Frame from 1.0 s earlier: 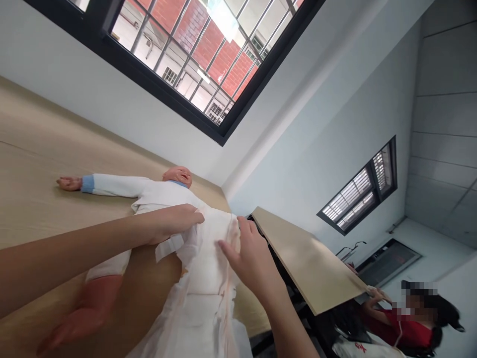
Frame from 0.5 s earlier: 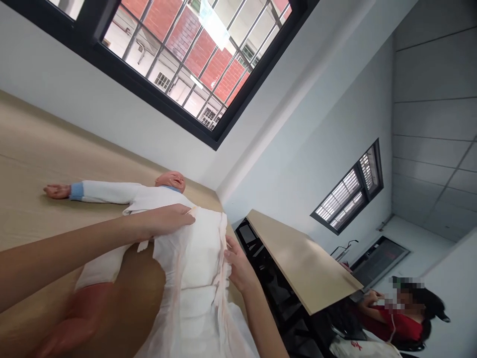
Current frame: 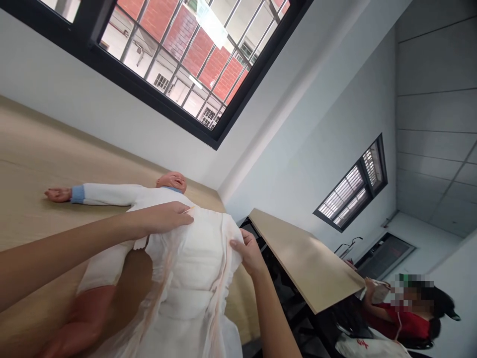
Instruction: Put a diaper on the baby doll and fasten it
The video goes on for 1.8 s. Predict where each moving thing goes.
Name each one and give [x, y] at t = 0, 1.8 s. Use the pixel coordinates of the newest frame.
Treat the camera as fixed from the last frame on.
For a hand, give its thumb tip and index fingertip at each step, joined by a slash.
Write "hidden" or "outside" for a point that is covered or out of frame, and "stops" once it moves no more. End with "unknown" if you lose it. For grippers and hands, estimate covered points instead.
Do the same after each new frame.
left hand: [195, 222]/[186, 225] [102, 239]/[149, 220]

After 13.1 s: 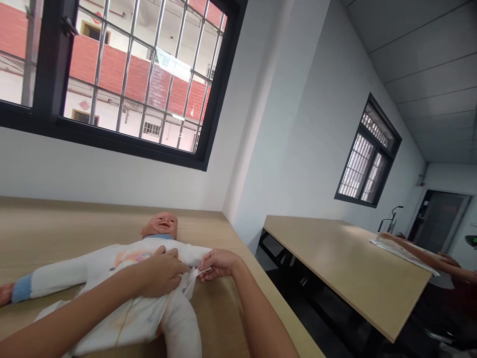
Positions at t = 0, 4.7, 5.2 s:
white disposable diaper: [130, 303] [134, 321] [147, 311]
right hand: [198, 271]/[202, 268] [60, 332]/[81, 315] [123, 313]/[111, 295]

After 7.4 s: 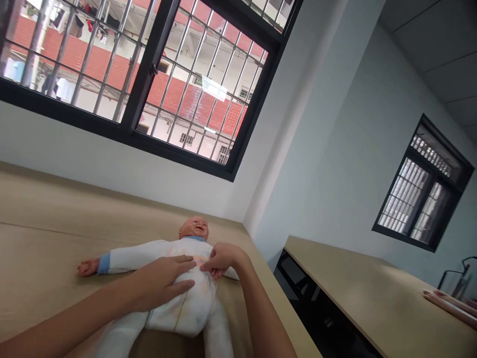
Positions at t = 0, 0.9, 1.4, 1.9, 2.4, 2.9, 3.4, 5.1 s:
white disposable diaper: [185, 301] [185, 313] [182, 314] [179, 302] [180, 303] [181, 297] [179, 295] [185, 285]
left hand: [193, 280]/[199, 268] [217, 287]/[216, 283] [216, 294]/[209, 292] [187, 274]/[200, 259] [183, 274]/[196, 267] [166, 278]/[184, 262] [162, 272]/[173, 274] [180, 265]/[176, 253]
right hand: [204, 271]/[212, 272] [223, 264]/[224, 265] [210, 267]/[207, 268] [202, 262]/[205, 261] [199, 271]/[201, 272] [216, 290]/[217, 276] [205, 289]/[208, 279] [202, 260]/[209, 261]

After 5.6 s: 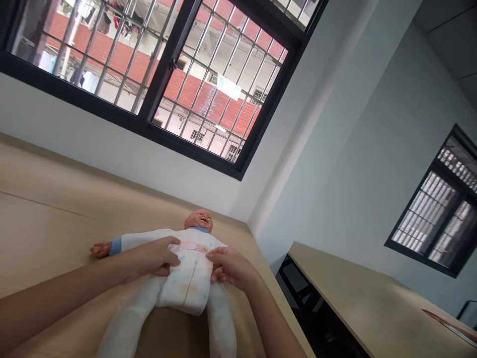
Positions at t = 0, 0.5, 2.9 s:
right hand: [206, 259]/[210, 258] [210, 271]/[214, 265] [217, 270]/[215, 271]

